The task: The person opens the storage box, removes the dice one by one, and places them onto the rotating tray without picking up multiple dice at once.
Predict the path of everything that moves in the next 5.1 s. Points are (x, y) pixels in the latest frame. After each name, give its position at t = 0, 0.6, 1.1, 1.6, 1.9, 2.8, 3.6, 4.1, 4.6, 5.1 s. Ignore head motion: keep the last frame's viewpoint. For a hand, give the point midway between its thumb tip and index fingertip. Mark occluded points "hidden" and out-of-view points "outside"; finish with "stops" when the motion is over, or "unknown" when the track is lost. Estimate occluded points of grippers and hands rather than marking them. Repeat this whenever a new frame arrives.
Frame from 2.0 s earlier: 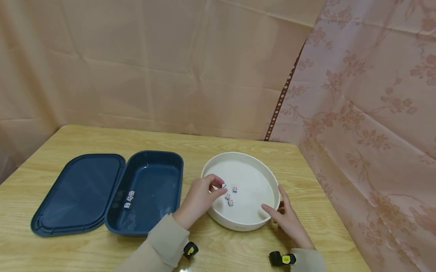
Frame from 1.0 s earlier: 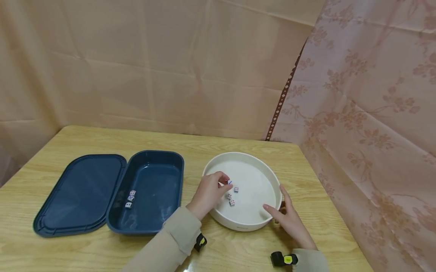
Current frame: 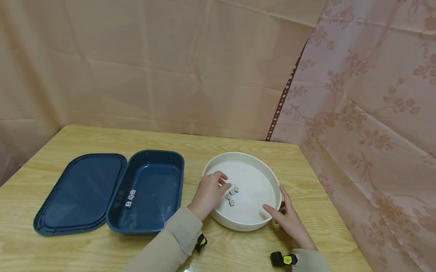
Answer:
small white die: (133, 192) (133, 192) (133, 192) (133, 192) (133, 192) (133, 192) (133, 191) (136, 191) (148, 189) (150, 189)
left hand: (230, 182) (231, 178) (220, 173) (199, 174) (187, 178) (165, 186) (158, 192) (160, 193) (169, 194) (160, 189)

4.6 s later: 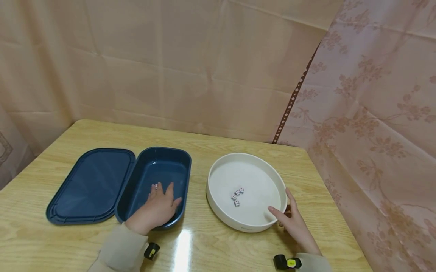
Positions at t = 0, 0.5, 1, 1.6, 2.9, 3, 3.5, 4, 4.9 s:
small white die: (136, 199) (136, 199) (136, 199) (136, 199) (158, 195) (158, 195) (164, 189) (188, 178) (225, 176)
left hand: (176, 191) (167, 186) (164, 189) (158, 193) (159, 199) (159, 198) (166, 192) (190, 181) (228, 177)

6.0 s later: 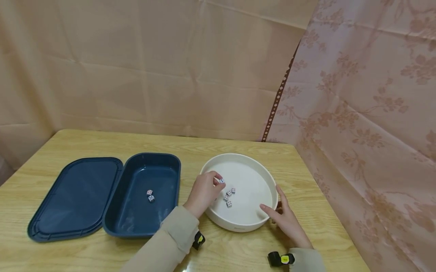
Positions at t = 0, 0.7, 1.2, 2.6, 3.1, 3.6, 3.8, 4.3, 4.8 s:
small white die: (222, 181) (221, 183) hidden (218, 190) stops
left hand: (224, 183) (224, 184) (225, 184) (201, 169) (176, 167) (160, 175) (155, 180) (151, 191) (151, 194)

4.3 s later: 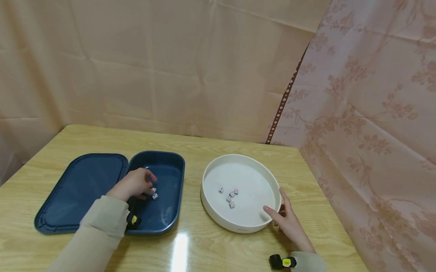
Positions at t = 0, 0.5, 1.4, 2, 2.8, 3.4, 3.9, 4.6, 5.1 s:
small white die: (153, 190) (153, 190) (153, 190) (154, 187) (158, 178) (170, 174) (181, 174) (197, 170) (209, 172)
left hand: (155, 188) (154, 191) (154, 193) (155, 190) (160, 181) (174, 178) (185, 177) (199, 173) (213, 174)

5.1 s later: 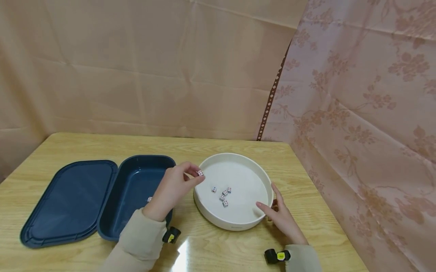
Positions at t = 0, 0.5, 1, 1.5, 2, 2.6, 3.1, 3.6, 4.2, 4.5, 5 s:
small white die: (200, 173) (217, 181) (225, 187) (231, 192) (233, 199) (232, 201) stops
left hand: (204, 175) (220, 182) (228, 188) (233, 195) (235, 202) (233, 200) (229, 187) (216, 173) (187, 167) (174, 171) (159, 186)

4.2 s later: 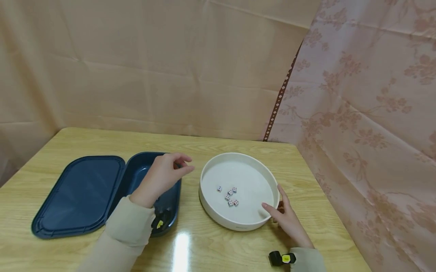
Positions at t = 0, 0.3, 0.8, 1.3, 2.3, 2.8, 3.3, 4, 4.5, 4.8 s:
small white die: (156, 196) (156, 196) (156, 196) (156, 196) (160, 189) (164, 176) (183, 164) (208, 166) (224, 177) (229, 178)
left hand: (194, 165) (181, 168) (165, 183) (160, 193) (160, 192) (166, 179) (187, 167) (212, 168) (227, 179) (233, 179)

